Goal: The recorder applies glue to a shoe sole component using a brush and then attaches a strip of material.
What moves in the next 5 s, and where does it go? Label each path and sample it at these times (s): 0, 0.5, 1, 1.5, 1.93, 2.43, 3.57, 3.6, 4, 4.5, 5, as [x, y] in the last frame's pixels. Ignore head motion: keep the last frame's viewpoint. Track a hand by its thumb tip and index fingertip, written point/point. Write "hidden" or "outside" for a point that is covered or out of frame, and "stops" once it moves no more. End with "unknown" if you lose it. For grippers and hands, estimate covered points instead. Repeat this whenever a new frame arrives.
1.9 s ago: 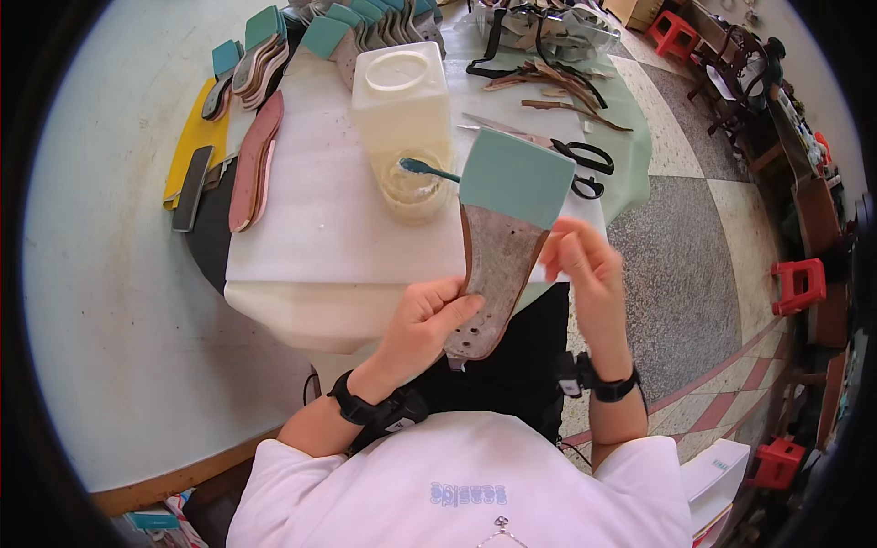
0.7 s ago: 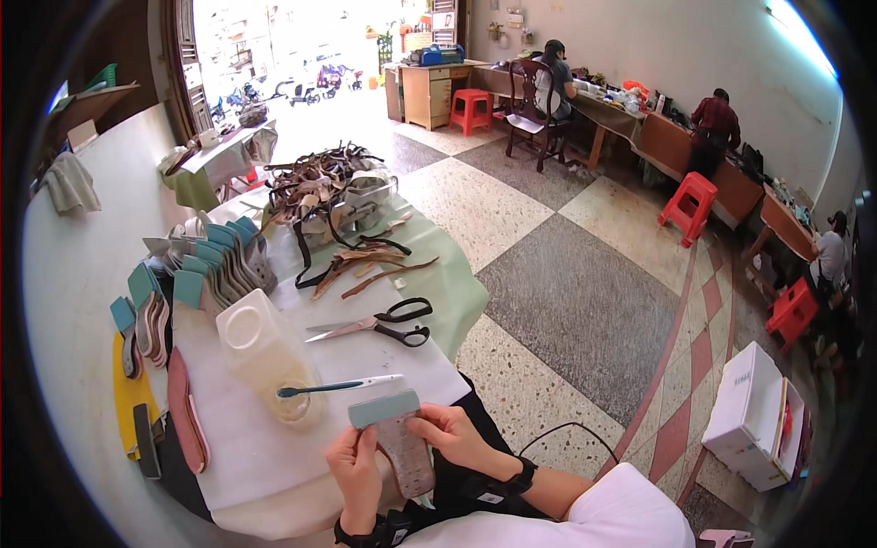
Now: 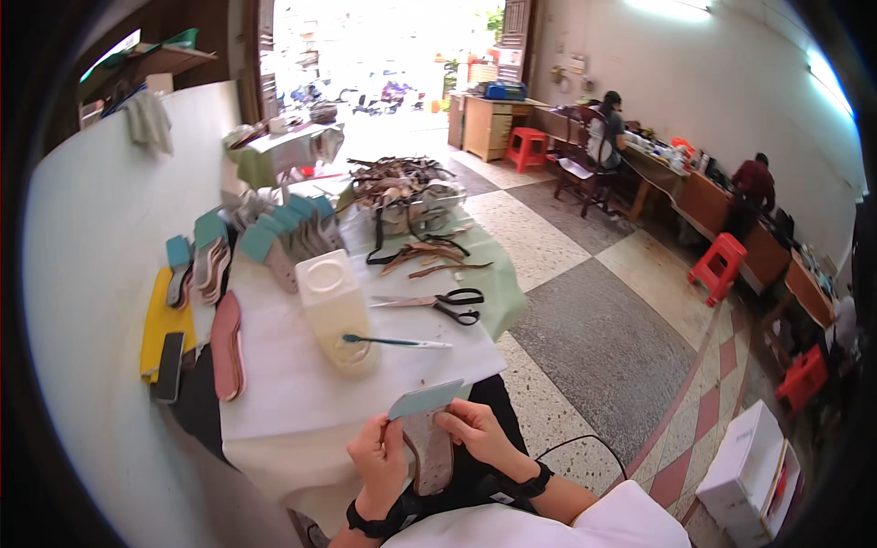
grey insole with teal toe and brown edging: [429, 436] [440, 443] [469, 433] [443, 448] [445, 453] [408, 448] [505, 405] [506, 404] [497, 406] [481, 394] [525, 343]
left hand: [393, 420]/[393, 416] [409, 435]/[409, 430] [440, 429]/[437, 415] [409, 444]/[413, 436] [410, 442]/[412, 438] [368, 438]/[372, 432] [369, 405]/[372, 395] [367, 402]/[371, 392] [369, 405]/[376, 397] [399, 425]/[413, 422] [381, 450]/[396, 450]
right hand: [439, 417]/[429, 416] [451, 426]/[443, 424] [480, 418]/[475, 426] [458, 435]/[454, 442] [457, 437]/[453, 442] [419, 430]/[415, 436] [509, 402]/[501, 414] [508, 401]/[500, 414] [500, 403]/[489, 412] [487, 378]/[473, 381] [533, 333]/[520, 326]

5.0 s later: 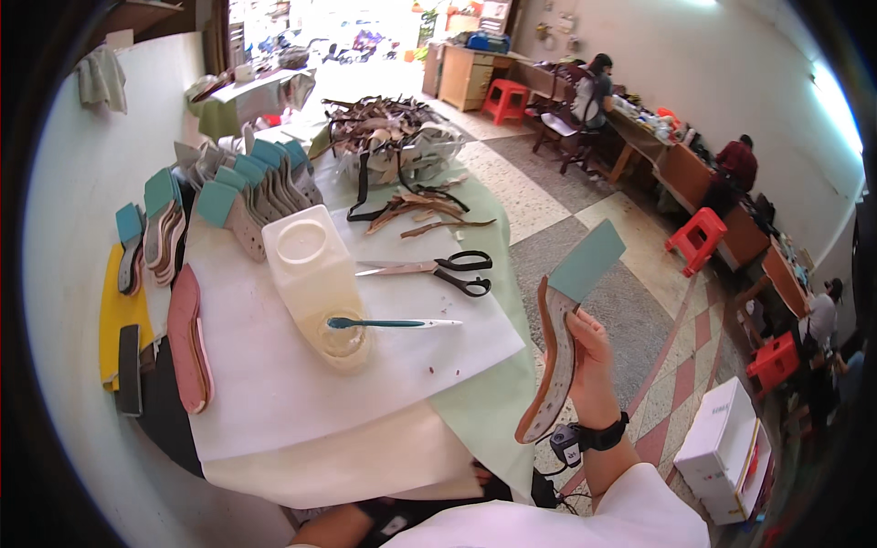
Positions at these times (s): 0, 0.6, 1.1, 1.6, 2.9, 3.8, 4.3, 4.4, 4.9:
grey insole with teal toe and brown edging: [560, 326] [441, 355] [419, 392] [414, 387] [469, 326] [506, 321] [459, 348] [439, 355] [331, 324]
left hand: [375, 438]/[391, 435] [370, 457]/[385, 437] [376, 384]/[382, 372] [374, 376]/[372, 372] [445, 401]/[445, 381] [476, 422]/[482, 405] [444, 450]/[450, 430] [427, 457]/[433, 436] [324, 454]/[330, 425]
right hand: [571, 315]/[554, 305] [464, 336]/[452, 346] [438, 364]/[430, 373] [431, 364]/[430, 373] [496, 308]/[486, 326] [524, 351]/[509, 328] [487, 373]/[470, 347] [467, 386]/[450, 358] [520, 305]/[513, 294]

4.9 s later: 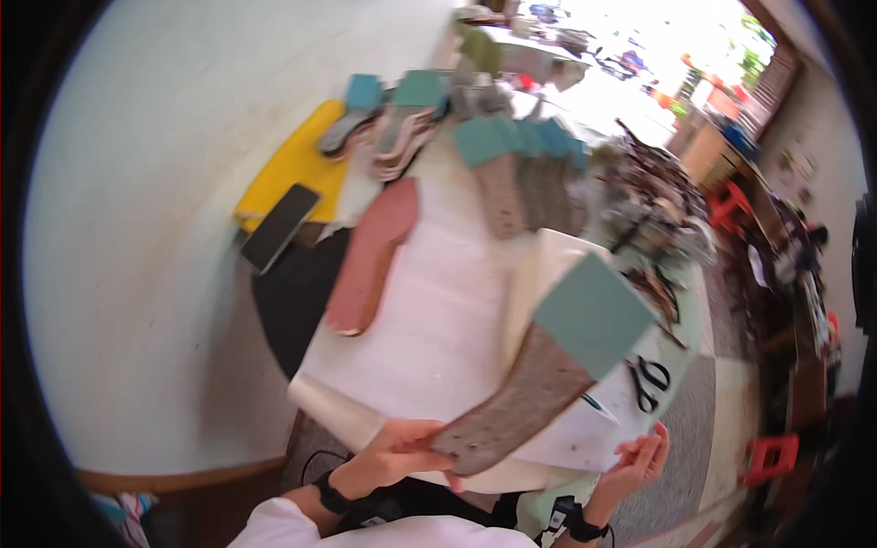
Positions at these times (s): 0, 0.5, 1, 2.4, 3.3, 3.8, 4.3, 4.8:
grey insole with teal toe and brown edging: [545, 370] [352, 240] [308, 116] [338, 111] stops
teal and white toothbrush: [595, 406] [595, 406] [595, 406] [575, 407] [560, 400] [567, 388] stops
left hand: [446, 464]/[468, 442] [305, 350]/[323, 328] [285, 156]/[292, 156] [313, 131]/[315, 134] [319, 148]/[307, 136] [307, 193]/[330, 147] [404, 422]/[405, 390] [390, 412]/[396, 400]
right hand: [658, 439]/[659, 424] [644, 414]/[641, 403] [634, 413]/[622, 423] [624, 418]/[615, 420] [605, 415]/[600, 411] [614, 406]/[612, 398] [644, 390]/[646, 376] [589, 245]/[588, 247]

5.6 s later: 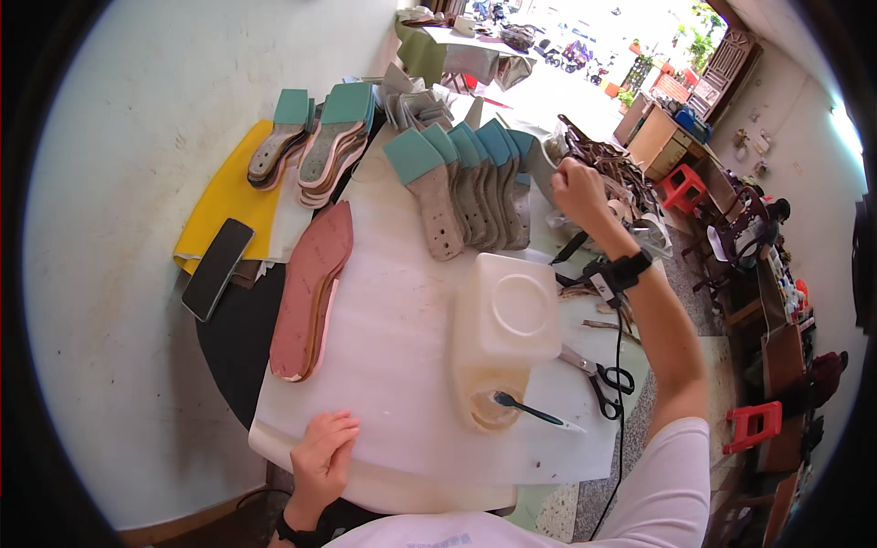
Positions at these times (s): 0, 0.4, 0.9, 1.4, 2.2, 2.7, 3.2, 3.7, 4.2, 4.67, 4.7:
grey insole with bright blue toe: [543, 167] [654, 130] [523, 515] [483, 486] [211, 376] [181, 402] [290, 401] [372, 407] [427, 414] [434, 429] [433, 430]
teal and white toothbrush: [540, 414] [540, 414] [540, 414] [540, 414] [548, 432] [533, 418] [534, 427] [520, 418] [538, 431] [556, 424] [553, 429]
left hand: [347, 438]/[353, 433] [343, 436]/[349, 430] [392, 509]/[455, 463] [419, 518]/[446, 499] [236, 454]/[259, 396] [209, 468]/[219, 410] [295, 508]/[330, 433] [328, 509]/[375, 438] [381, 497]/[403, 433] [389, 497]/[399, 440] [391, 498]/[398, 438]
right hand: [556, 175]/[559, 178] [682, 188]/[685, 185] [613, 495]/[613, 483] [584, 450]/[590, 417] [592, 458]/[574, 433] [584, 439]/[570, 420] [570, 461]/[561, 429] [548, 452]/[543, 420] [575, 457]/[563, 435] [583, 449]/[574, 431] [582, 450]/[573, 432]

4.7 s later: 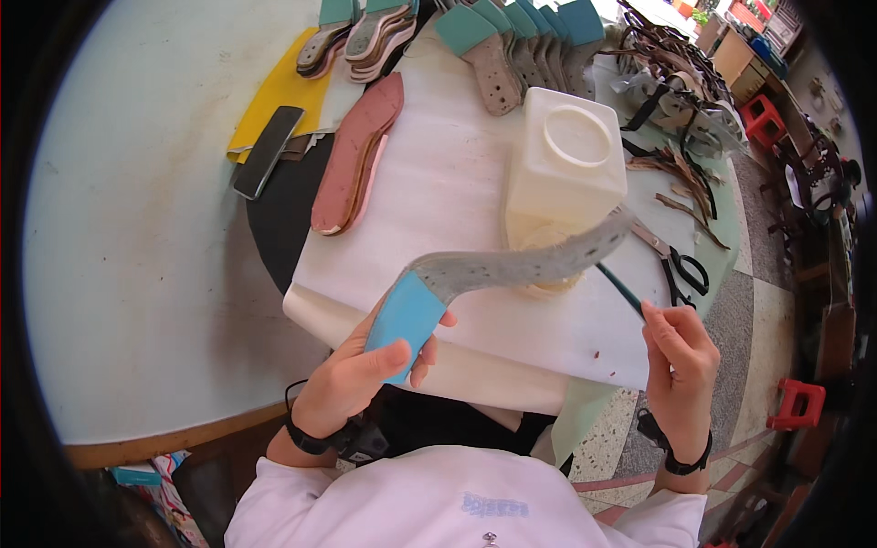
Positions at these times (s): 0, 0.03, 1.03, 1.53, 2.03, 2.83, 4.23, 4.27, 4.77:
grey insole with bright blue toe: [473, 271] [473, 273] [527, 287] [568, 291] [567, 283] [524, 288] stops
teal and white toothbrush: [621, 288] [616, 296] [627, 324] [664, 340] [662, 336] [648, 330] [625, 353] [630, 351] [630, 344]
left hand: [403, 346]/[436, 292] [406, 348]/[435, 290] [514, 372]/[509, 267] [555, 373]/[544, 272] [552, 368]/[537, 270] [493, 378]/[469, 280] [484, 382]/[454, 282] stops
right hand: [649, 338]/[641, 308] [648, 338]/[639, 309] [653, 381]/[658, 351] [676, 395]/[685, 366] [670, 392]/[681, 363] [663, 384]/[670, 355] [648, 399]/[655, 372] stops

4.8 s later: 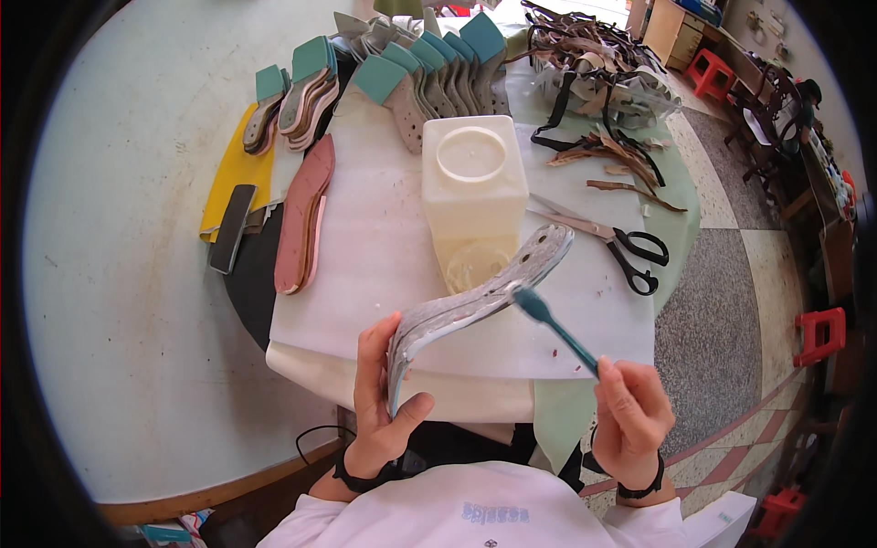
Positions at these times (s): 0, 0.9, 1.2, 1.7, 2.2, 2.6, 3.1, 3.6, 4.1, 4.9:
grey insole with bright blue toe: [449, 311] [448, 320] [442, 321] [439, 325] [442, 324] [450, 327] [450, 336] [427, 341] [419, 349] [418, 303]
teal and white toothbrush: [567, 338] [503, 385] [542, 356] [563, 341] [589, 340] [582, 344] [599, 333] [620, 320] [622, 321] [631, 293]
left hand: [434, 397]/[393, 317] [449, 400]/[404, 317] [441, 399]/[403, 323] [424, 402]/[390, 327] [425, 405]/[391, 325] [425, 406]/[389, 324] [415, 409]/[391, 326] [387, 401]/[384, 326] [367, 401]/[371, 323] [347, 347]/[403, 318]
right hand: [606, 390]/[599, 363] [560, 414]/[542, 392] [585, 398]/[574, 374] [595, 391]/[587, 366] [617, 388]/[616, 360] [614, 387]/[612, 360] [633, 376]/[631, 348] [644, 369]/[644, 340] [652, 366]/[651, 338] [629, 353]/[613, 325]

